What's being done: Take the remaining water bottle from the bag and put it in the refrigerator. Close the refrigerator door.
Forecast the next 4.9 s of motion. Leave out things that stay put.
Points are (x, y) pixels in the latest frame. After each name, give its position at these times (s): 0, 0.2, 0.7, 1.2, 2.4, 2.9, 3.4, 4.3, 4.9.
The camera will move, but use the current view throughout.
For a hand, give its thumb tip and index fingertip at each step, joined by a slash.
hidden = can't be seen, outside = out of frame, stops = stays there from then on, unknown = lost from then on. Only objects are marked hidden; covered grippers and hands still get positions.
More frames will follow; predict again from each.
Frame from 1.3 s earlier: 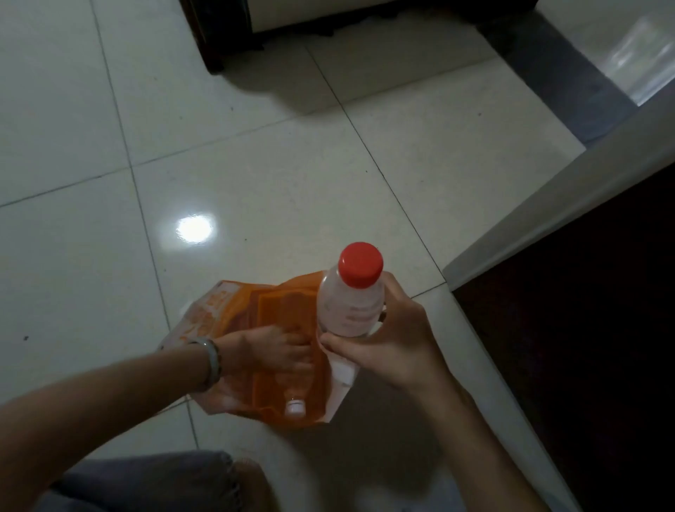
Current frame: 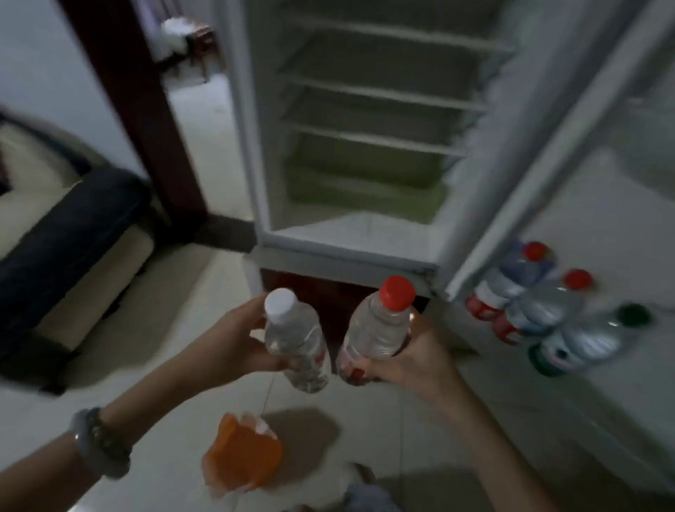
red-capped water bottle: (373, 333) (460, 349) (644, 412) (601, 410) (595, 412) (595, 412) (595, 412) hidden hidden
white-capped clear water bottle: (296, 341) (372, 329) (564, 351) (559, 376) (552, 371) (552, 371) (552, 371) hidden hidden
dark red upper refrigerator door: (596, 222) (596, 222) (596, 222) (596, 222) (596, 222) outside outside (345, 207) (362, 119)
left hand: (302, 359)/(306, 305) (410, 361)/(413, 303) outside (673, 401)/outside (581, 461)/(616, 422) (528, 476)/(573, 439) (408, 473)/(445, 423) (203, 406)/(184, 329) (195, 202)/(187, 193)
right hand: (353, 363)/(368, 318) (462, 377)/(489, 337) outside (660, 409)/outside outside outside outside (308, 453)/(312, 397) (300, 340)/(298, 306)

